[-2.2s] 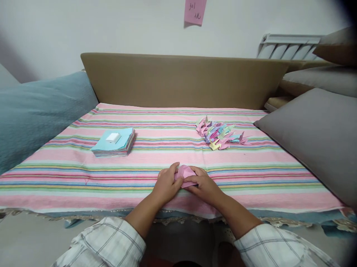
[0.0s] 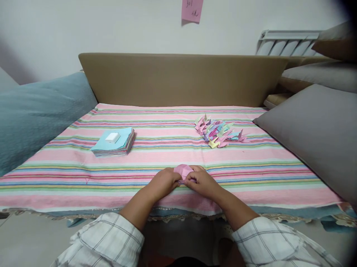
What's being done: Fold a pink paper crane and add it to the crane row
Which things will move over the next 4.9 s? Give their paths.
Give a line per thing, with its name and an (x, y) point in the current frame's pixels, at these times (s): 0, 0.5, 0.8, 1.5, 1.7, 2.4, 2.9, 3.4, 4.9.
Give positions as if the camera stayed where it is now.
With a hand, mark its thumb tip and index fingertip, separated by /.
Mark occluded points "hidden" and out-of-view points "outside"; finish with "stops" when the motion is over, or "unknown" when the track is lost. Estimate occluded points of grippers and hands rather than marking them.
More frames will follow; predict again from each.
left hand: (179, 183)/(179, 185) (179, 184)/(182, 182) (177, 177)/(182, 175) (176, 175)/(173, 174) (177, 175)/(173, 175) (173, 174)/(171, 176) (173, 174)/(171, 175) (173, 175)/(171, 170) (181, 171)/(185, 170)
right hand: (184, 182)/(186, 184) (184, 181)/(186, 183) (184, 179)/(185, 183) (184, 179)/(187, 183) (184, 179)/(186, 180) (183, 178)/(187, 182) (183, 179)/(187, 182) (184, 178)/(186, 176) (195, 173)/(189, 173)

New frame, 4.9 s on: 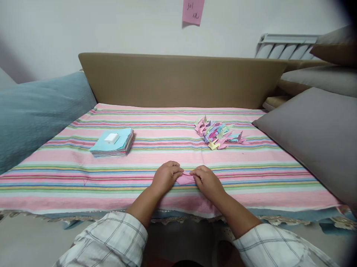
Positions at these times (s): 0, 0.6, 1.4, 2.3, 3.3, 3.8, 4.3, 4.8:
left hand: (181, 173)/(184, 171) (183, 179)/(182, 172) (183, 179)/(187, 176) (186, 184)/(189, 182) (186, 184)/(190, 182) (186, 184)/(190, 182) (184, 182)/(189, 180) (182, 180)/(188, 177)
right hand: (195, 175)/(189, 175) (193, 178)/(189, 177) (193, 179)/(189, 177) (195, 182)/(195, 183) (200, 185)/(191, 183) (198, 180)/(198, 179) (198, 180)/(195, 183) (197, 180)/(195, 183)

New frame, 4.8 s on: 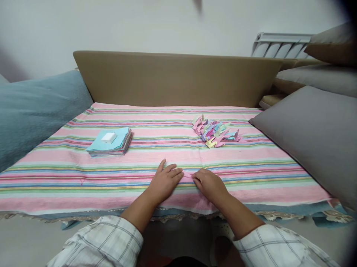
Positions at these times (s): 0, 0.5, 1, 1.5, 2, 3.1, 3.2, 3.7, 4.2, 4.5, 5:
pink origami paper: (187, 177) (187, 177) (185, 177) (178, 175) (177, 176) stops
left hand: (179, 178)/(186, 175) (177, 178)/(185, 175) (178, 179)/(185, 175) (172, 171)/(173, 169) (170, 170)/(169, 170) (167, 170)/(166, 171) (167, 169)/(166, 171) (167, 170)/(168, 171) (165, 170)/(169, 170) (166, 170)/(170, 172) (162, 170)/(168, 171)
right hand: (194, 178)/(192, 180) (197, 180)/(193, 180) (191, 174)/(185, 172) (186, 176)/(180, 172) (185, 177)/(177, 170) (185, 179)/(176, 169) (185, 179)/(176, 170) stops

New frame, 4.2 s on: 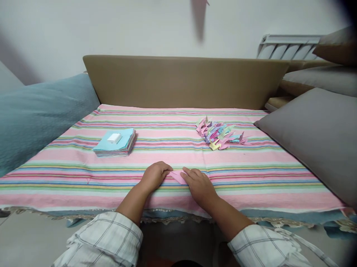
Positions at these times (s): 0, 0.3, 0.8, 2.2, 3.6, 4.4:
pink origami paper: (178, 177) (179, 177) (178, 177) (179, 177) (183, 184) (183, 184)
left hand: (168, 171)/(173, 171) (169, 171)/(173, 174) (165, 171)/(172, 173) (177, 190)/(184, 184) (180, 189)/(180, 185) (180, 189)/(179, 184)

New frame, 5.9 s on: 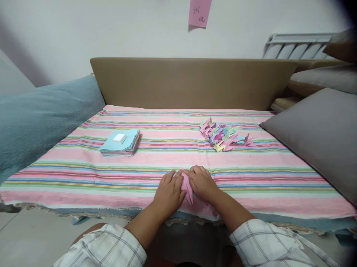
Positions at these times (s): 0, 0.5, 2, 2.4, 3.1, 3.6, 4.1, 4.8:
right hand: (190, 178)/(182, 169) (190, 178)/(183, 170) (190, 177)/(182, 169) (190, 177)/(182, 166) (188, 178)/(179, 168) (191, 178)/(184, 172) (192, 183)/(187, 176) (190, 183)/(187, 177)

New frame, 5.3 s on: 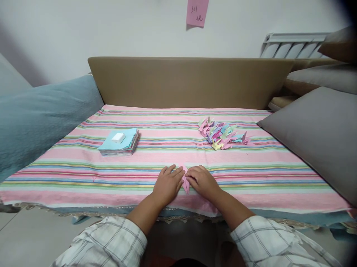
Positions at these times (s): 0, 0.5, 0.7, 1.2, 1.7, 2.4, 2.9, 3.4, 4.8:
right hand: (188, 177)/(185, 178) (185, 178)/(186, 176) (186, 179)/(185, 175) (188, 187)/(187, 177) (190, 186)/(189, 173) (190, 179)/(186, 170) (185, 172)/(182, 165) (184, 170)/(179, 165) (187, 172)/(178, 166)

